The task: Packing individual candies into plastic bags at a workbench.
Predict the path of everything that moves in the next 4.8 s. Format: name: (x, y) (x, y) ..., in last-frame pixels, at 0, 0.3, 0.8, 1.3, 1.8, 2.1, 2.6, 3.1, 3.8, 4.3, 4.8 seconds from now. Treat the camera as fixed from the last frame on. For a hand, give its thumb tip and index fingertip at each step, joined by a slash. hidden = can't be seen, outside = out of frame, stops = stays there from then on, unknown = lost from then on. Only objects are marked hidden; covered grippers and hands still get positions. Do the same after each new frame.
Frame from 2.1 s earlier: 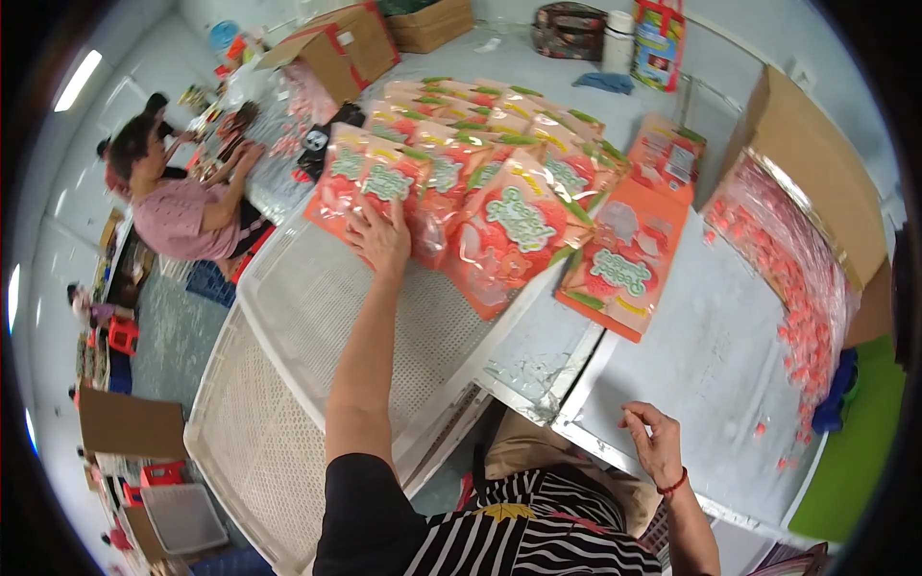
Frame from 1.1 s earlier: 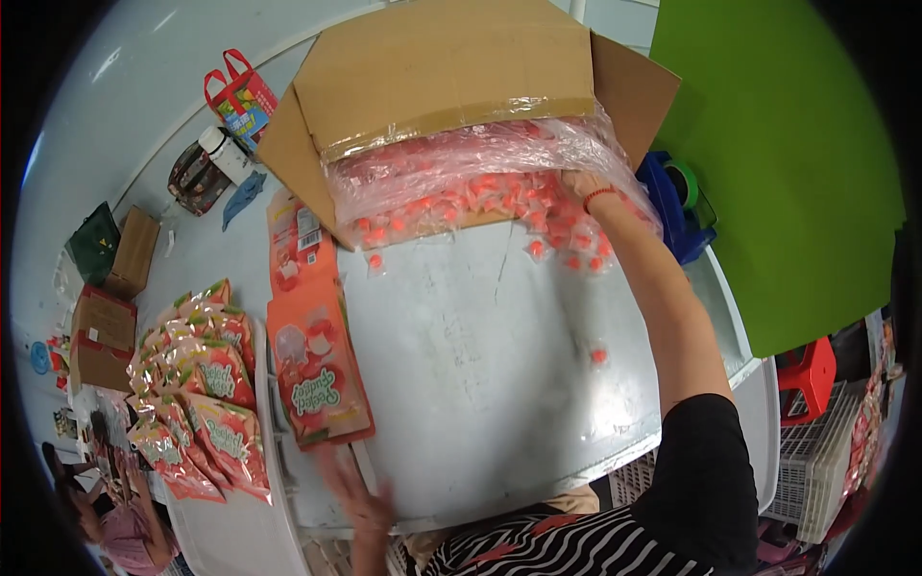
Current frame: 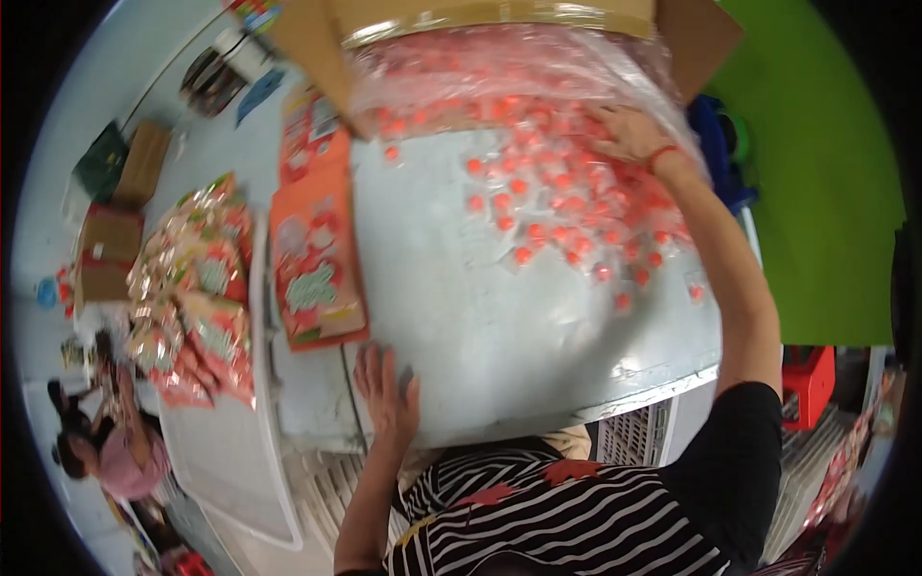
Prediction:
orange Peeled Fudge pouch: (313, 262) (313, 262) (313, 262) (317, 264) (318, 273) (384, 291) (391, 300) (415, 273) (478, 274) (454, 316) (400, 395)
left hand: (409, 379)/(388, 350) (377, 346)/(348, 321) (346, 330)/(325, 299) (326, 323)/(324, 302) (365, 316)/(352, 317) (418, 339)/(403, 342) (450, 330)/(435, 308) (488, 313)/(476, 286) (525, 347)/(520, 290) (514, 377)/(520, 307) (477, 391)/(482, 363)
right hand: (593, 143)/(587, 107) (620, 167)/(617, 125) (597, 248)/(588, 206) (531, 347)/(523, 317) (481, 371)/(478, 348) (444, 325)/(447, 334) (476, 319)/(484, 312) (487, 289)/(468, 297) (531, 268)/(504, 264) (508, 284)/(484, 262) (492, 398)/(473, 376)

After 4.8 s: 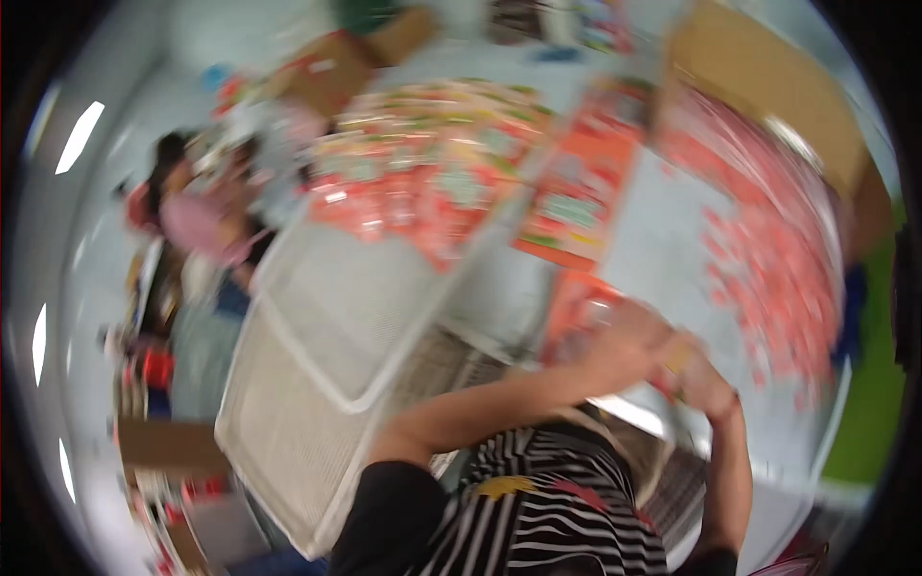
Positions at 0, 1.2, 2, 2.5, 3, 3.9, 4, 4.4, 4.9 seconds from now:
orange Peeled Fudge pouch: (598, 328) (547, 314) (539, 315) (531, 313) (534, 306) (522, 299) (524, 298) stops
bunch of wrapped red candies: hidden (677, 296) (671, 300) (671, 300) (672, 285) (628, 309) stops
bunch of wrapped red candies: hidden hidden hidden hidden hidden (758, 325) (751, 318) (734, 316) (734, 316)
left hand: (658, 359)/(682, 335) (545, 345)/(526, 273) (540, 342)/(520, 276) (537, 339)/(514, 276) (535, 334)/(515, 268) (524, 324)/(500, 260) (529, 324)/(505, 259) stops
right hand: (653, 378)/(644, 355) (729, 287)/(720, 275) (713, 316)/(705, 301) (713, 336)/(721, 321) (643, 315)/(662, 267) (741, 316)/(759, 303) (731, 318)/(747, 304) (775, 307)/(762, 288) (756, 313)/(760, 294)

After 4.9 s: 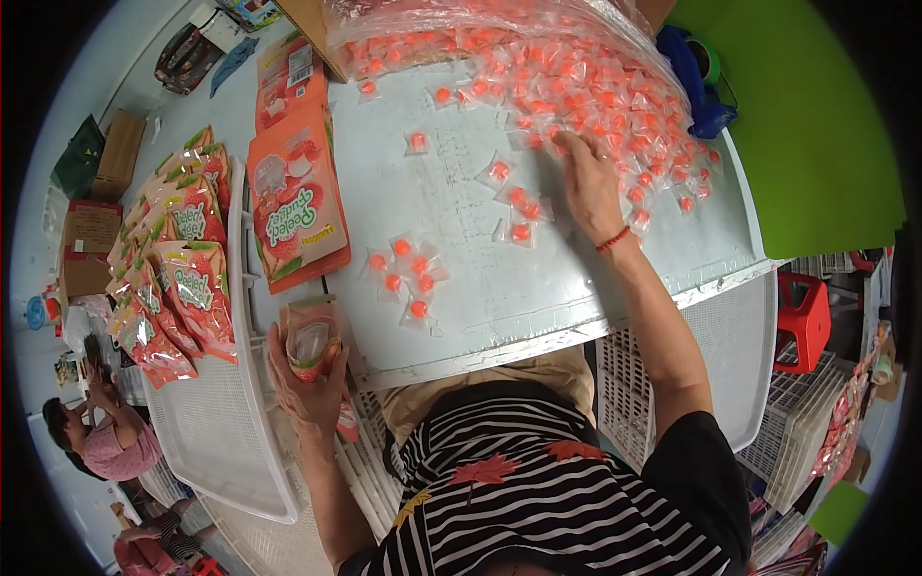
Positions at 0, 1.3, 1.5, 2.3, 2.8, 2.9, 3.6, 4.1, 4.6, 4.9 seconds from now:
orange Peeled Fudge pouch: (311, 344) (309, 343) (308, 349) (296, 352) (294, 357) (291, 359) (303, 352) (315, 342) stops
bunch of wrapped red candies: (517, 203) (499, 202) (485, 207) (484, 207) (475, 204) (474, 205) (425, 237) stops
bunch of wrapped red candies: hidden hidden hidden hidden hidden hidden hidden (537, 166) (528, 184) (528, 184)
left hand: (338, 353)/(270, 325) (337, 350)/(268, 324) (333, 358)/(266, 332) (326, 356)/(257, 333) (324, 361)/(251, 341) (322, 366)/(249, 346) (334, 359)/(258, 332) (349, 352)/(269, 324) stops
right hand: (571, 157)/(563, 134) (507, 220)/(520, 175) (507, 185)/(505, 158) (571, 123)/(542, 119) (468, 227)/(454, 186) (462, 226)/(447, 191) (421, 222)/(427, 187) (516, 170)/(524, 144) (570, 150)/(566, 123) (589, 157)/(589, 129)

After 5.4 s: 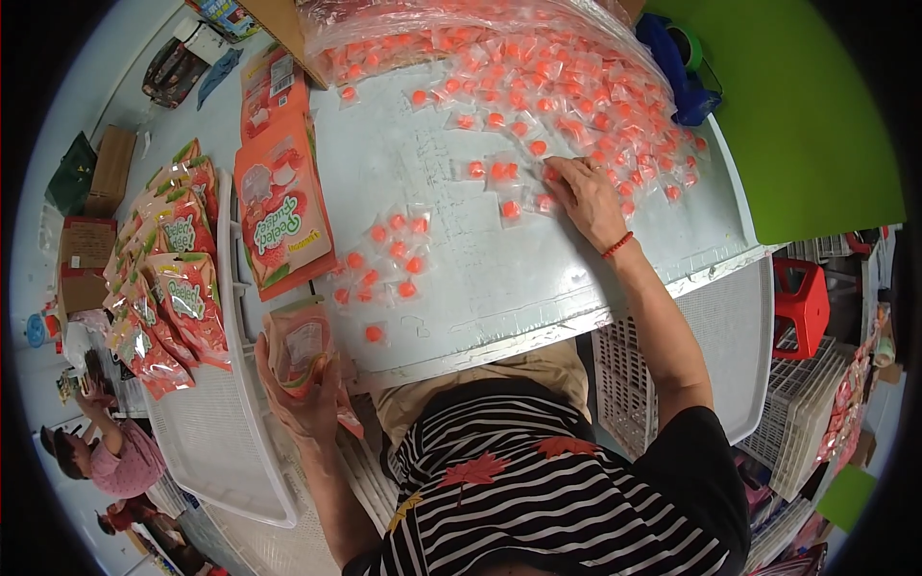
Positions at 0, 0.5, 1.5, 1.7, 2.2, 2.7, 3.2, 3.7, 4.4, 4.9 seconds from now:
orange Peeled Fudge pouch: (300, 350) (300, 347) (305, 353) (304, 348) (335, 326) (327, 312) (337, 294) (318, 271) (288, 325) (298, 317)
bunch of wrapped red candies: (372, 285) (372, 285) (372, 285) (372, 285) (377, 269) (411, 249) (360, 266) hidden hidden hidden
bunch of wrapped red candies: (402, 238) (402, 238) (402, 238) (402, 238) (402, 238) (402, 238) (402, 238) (402, 238) (386, 254) (389, 242)
bunch of wrapped red candies: (511, 181) (503, 181) (465, 240) (465, 240) (459, 234) hidden hidden hidden (411, 209) (411, 209)
left hand: (332, 361)/(258, 334) (332, 359)/(256, 334) (337, 366)/(259, 340) (336, 362)/(259, 335) (371, 347)/(292, 304) (385, 309)/(315, 260) (403, 295)/(336, 238) (355, 279)/(265, 251) (317, 331)/(229, 321) (340, 323)/(246, 308)
right hand: (553, 181)/(552, 161) (507, 203)/(517, 158) (462, 141)/(446, 124) (498, 121)/(483, 108) (448, 289)/(413, 235) (423, 240)/(424, 223) (361, 240)/(374, 240) (324, 239)/(318, 218) (376, 299)/(366, 258) (368, 271)/(365, 254)

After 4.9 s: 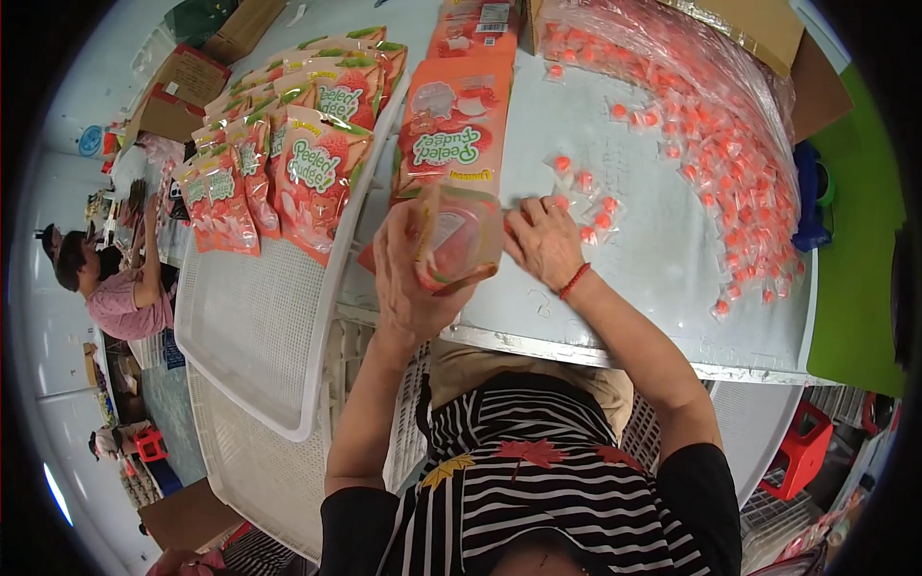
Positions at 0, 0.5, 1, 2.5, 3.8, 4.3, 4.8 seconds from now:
orange Peeled Fudge pouch: (451, 242) (480, 228) (480, 222) (490, 221) (472, 218) (464, 220) (446, 219)
bunch of wrapped red candies: (530, 219) (557, 166) (533, 195) hidden hidden hidden hidden
bunch of wrapped red candies: (591, 204) (591, 204) (591, 204) hidden (504, 183) (472, 189) hidden
left hand: (480, 267)/(408, 205) (510, 252)/(458, 182) (510, 247)/(455, 176) (502, 246)/(440, 179) (518, 246)/(443, 179) (519, 242)/(441, 174) (480, 248)/(373, 192)
right hand: (507, 234)/(512, 217) (580, 120)/(557, 120) (551, 159)/(538, 156) (588, 139)/(556, 126) (512, 148)/(507, 161) (474, 169)/(465, 161) (526, 149)/(517, 129)

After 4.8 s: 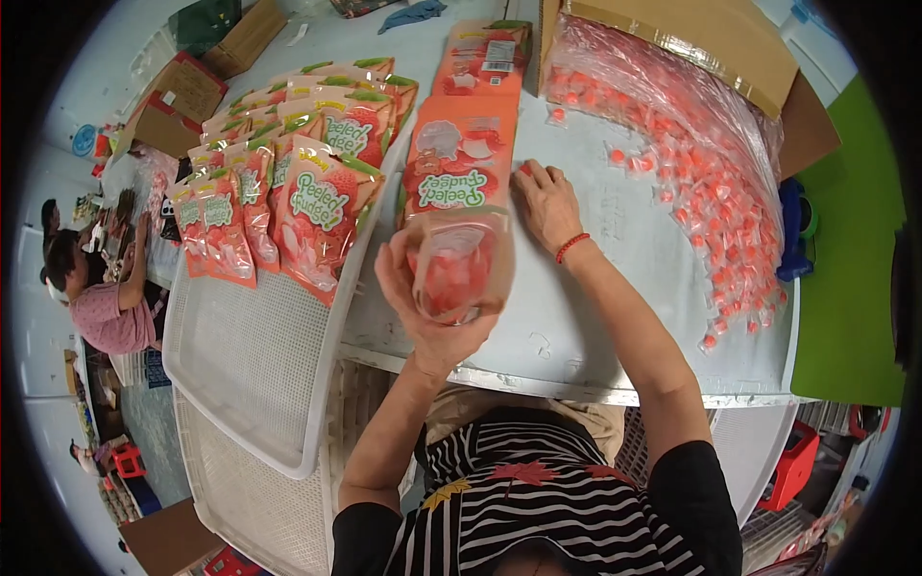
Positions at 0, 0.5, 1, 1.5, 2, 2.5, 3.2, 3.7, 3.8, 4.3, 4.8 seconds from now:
orange Peeled Fudge pouch: (458, 268) (486, 249) (522, 304) (533, 355) (546, 365) (526, 359) (272, 277) (261, 220) (264, 217) (259, 216) (263, 231)
single wrapped red candy: (524, 171) (564, 185) hidden hidden hidden hidden hidden hidden hidden hidden hidden
left hand: (486, 293)/(391, 240) (530, 281)/(431, 215) (521, 300)/(447, 201) (473, 283)/(503, 279) (510, 294)/(519, 284) (533, 308)/(531, 298) (250, 218)/(251, 216) (321, 250)/(252, 232) (323, 240)/(256, 224) (294, 234)/(237, 231) (439, 246)/(441, 218)
right hand: (526, 192)/(518, 172) (566, 195)/(563, 174) (550, 312)/(566, 289) (586, 340)/(597, 296) (591, 336)/(606, 307) (556, 328)/(582, 318) (337, 244)/(349, 216) (282, 187)/(279, 169) (287, 186)/(278, 170) (478, 341)/(469, 326) (510, 335)/(503, 321)

